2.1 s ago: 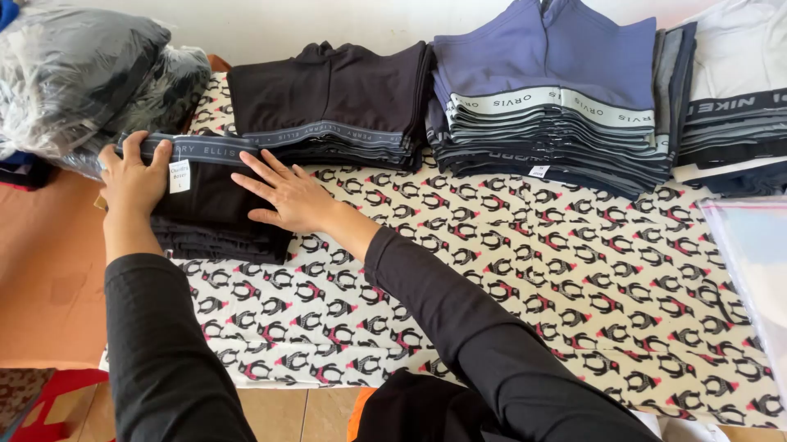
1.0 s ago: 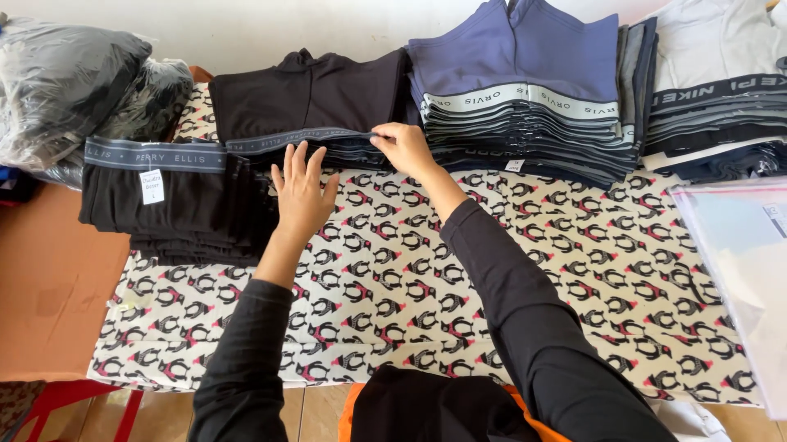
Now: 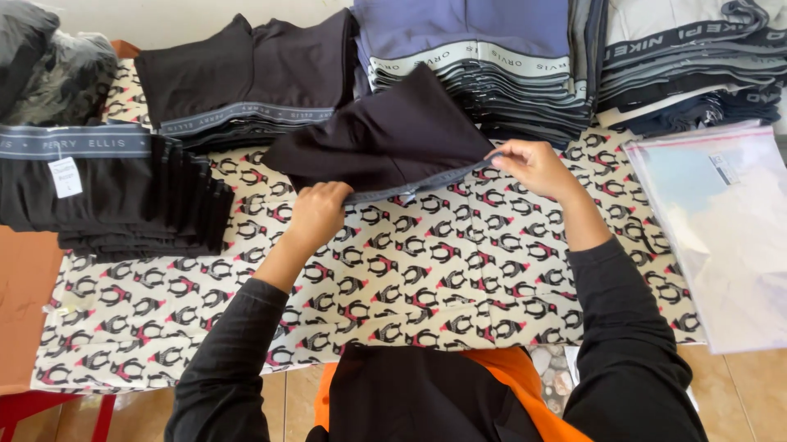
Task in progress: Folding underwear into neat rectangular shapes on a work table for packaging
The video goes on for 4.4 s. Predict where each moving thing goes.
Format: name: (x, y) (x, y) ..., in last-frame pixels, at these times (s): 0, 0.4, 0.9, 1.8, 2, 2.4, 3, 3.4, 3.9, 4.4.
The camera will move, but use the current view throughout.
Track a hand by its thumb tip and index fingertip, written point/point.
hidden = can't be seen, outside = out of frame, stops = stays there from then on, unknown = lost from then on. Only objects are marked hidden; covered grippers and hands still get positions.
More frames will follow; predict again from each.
black boxer briefs with grey waistband: (387, 145) (415, 192) (425, 221) (436, 222) (436, 222) (431, 221) (428, 221) stops
left hand: (339, 205)/(347, 193) (365, 247)/(381, 239) (375, 301)/(375, 280) (352, 183)/(342, 176) (353, 184)/(340, 173) (348, 179)/(337, 174) (339, 177)/(329, 174) (338, 177)/(329, 175) (428, 214)/(418, 182) (408, 206)/(392, 177)
right hand: (494, 162)/(488, 157) (524, 230)/(519, 230) (529, 289)/(519, 280) (509, 166)/(516, 164) (500, 170)/(503, 162) (443, 158)/(444, 148) (437, 154)/(446, 142) (424, 184)/(428, 160) (419, 187)/(427, 158) (414, 205)/(413, 175)

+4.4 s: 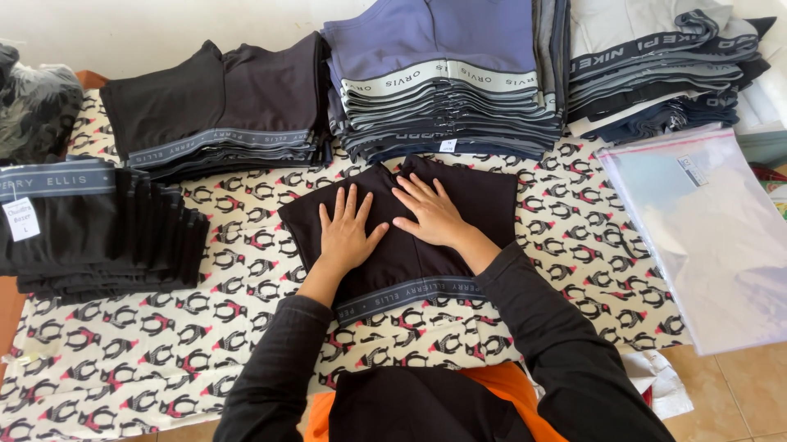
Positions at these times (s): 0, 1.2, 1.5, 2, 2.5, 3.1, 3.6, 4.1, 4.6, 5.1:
left hand: (388, 224)/(371, 195) (404, 315)/(392, 288) (435, 303)/(437, 286) (439, 300)/(438, 286) (420, 267)/(424, 260) (375, 202)/(364, 179) (390, 203)/(379, 182) (369, 287)/(351, 234) (361, 287)/(345, 234) (437, 305)/(450, 275)
right hand: (394, 222)/(392, 192) (453, 249)/(451, 210) (459, 229)/(463, 194) (399, 198)/(408, 166) (416, 255)/(402, 222) (398, 283)/(383, 257) (401, 289)/(384, 254) (408, 299)/(388, 244) (461, 290)/(446, 226) (456, 214)/(455, 189)

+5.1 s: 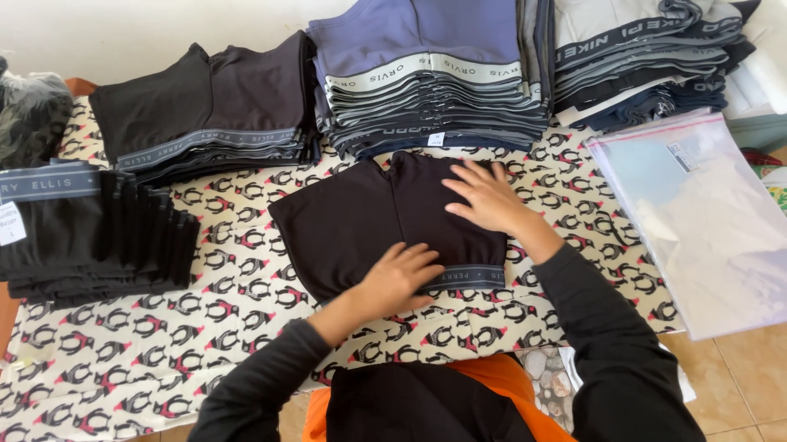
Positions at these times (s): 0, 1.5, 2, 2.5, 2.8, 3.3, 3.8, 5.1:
black boxer briefs with grey waistband: (396, 227) (396, 228) (378, 232) (374, 231) stops
left hand: (430, 299)/(442, 269) (456, 302)/(467, 273) (453, 299)/(459, 275) (453, 293)/(434, 288) (447, 288)/(452, 273) (440, 284)/(446, 277) (438, 286)/(441, 279) (444, 291)/(444, 277)
right hand: (446, 208)/(444, 184) (480, 181)/(502, 176) (419, 159)/(432, 149) (414, 174)/(419, 169) (434, 163)/(440, 156) (434, 167)/(438, 149) (425, 166)/(419, 160) (409, 172)/(401, 154)

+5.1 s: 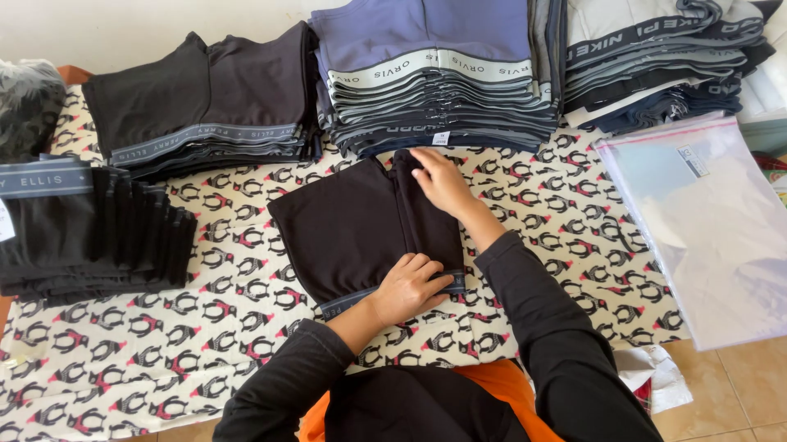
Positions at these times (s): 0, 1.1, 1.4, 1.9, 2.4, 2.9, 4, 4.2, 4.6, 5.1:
left hand: (449, 293)/(449, 279) (451, 294)/(451, 280) (446, 291)/(439, 278) (398, 225)/(397, 218) (404, 174)/(404, 161) (406, 174)/(404, 166) (447, 155)/(443, 151) (444, 168)/(441, 152) (407, 204)/(404, 179) (397, 273)/(385, 223)
right hand: (416, 170)/(408, 151) (403, 205)/(404, 177) (401, 221)/(401, 194) (397, 252)/(394, 223) (393, 262)/(390, 237) (394, 273)/(390, 243) (394, 285)/(385, 252) (391, 285)/(382, 253) (395, 272)/(383, 255) (394, 273)/(381, 245)

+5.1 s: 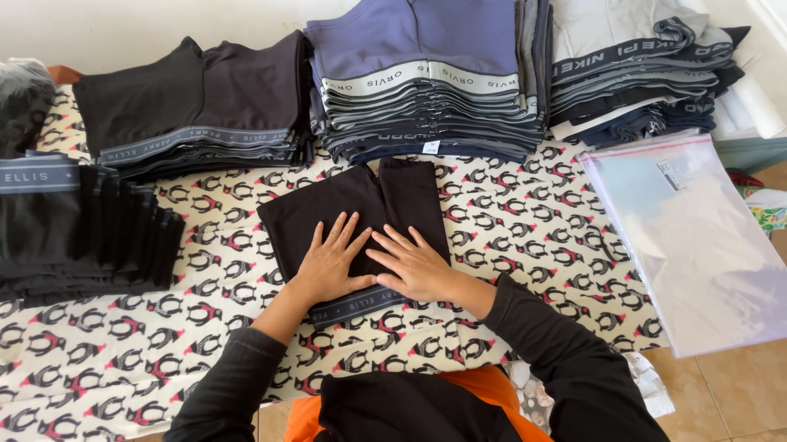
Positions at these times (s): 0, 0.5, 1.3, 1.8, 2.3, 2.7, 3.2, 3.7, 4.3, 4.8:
black boxer briefs with grey waistband: (362, 239) (362, 239) (389, 234) stops
left hand: (381, 281)/(370, 231) (310, 224)/(288, 198) (371, 197)/(371, 185) (378, 202)/(378, 185) (379, 225)/(388, 203) (398, 307)/(393, 284) (395, 312)/(395, 290) (409, 304)/(419, 288) stops
right hand: (377, 280)/(366, 253) (376, 288)/(364, 256) (376, 288)/(375, 261) (389, 281)/(379, 289) (396, 288)/(385, 292) (410, 284)/(408, 279) (412, 292)/(409, 285) (430, 179)/(430, 169) (426, 171)/(429, 167) (368, 176)/(373, 171)

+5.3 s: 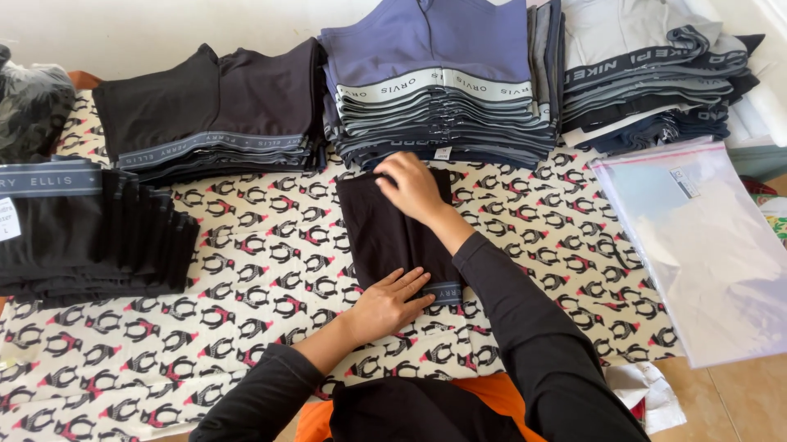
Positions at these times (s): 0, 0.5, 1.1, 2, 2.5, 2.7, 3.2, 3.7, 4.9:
left hand: (422, 308)/(432, 297) (425, 311)/(434, 300) (427, 313)/(440, 292) (411, 313)/(413, 296) (411, 310)/(402, 304) (393, 287)/(393, 284) (386, 290)/(375, 239) (412, 313)/(418, 299) (427, 306)/(428, 300)
right hand: (380, 180)/(375, 173) (347, 221)/(340, 190) (411, 237)/(394, 223) (433, 302)/(433, 289) (422, 303)/(430, 291) (403, 304)/(411, 296) (407, 306)/(408, 297) (430, 289)/(437, 285) (435, 235)/(436, 231)

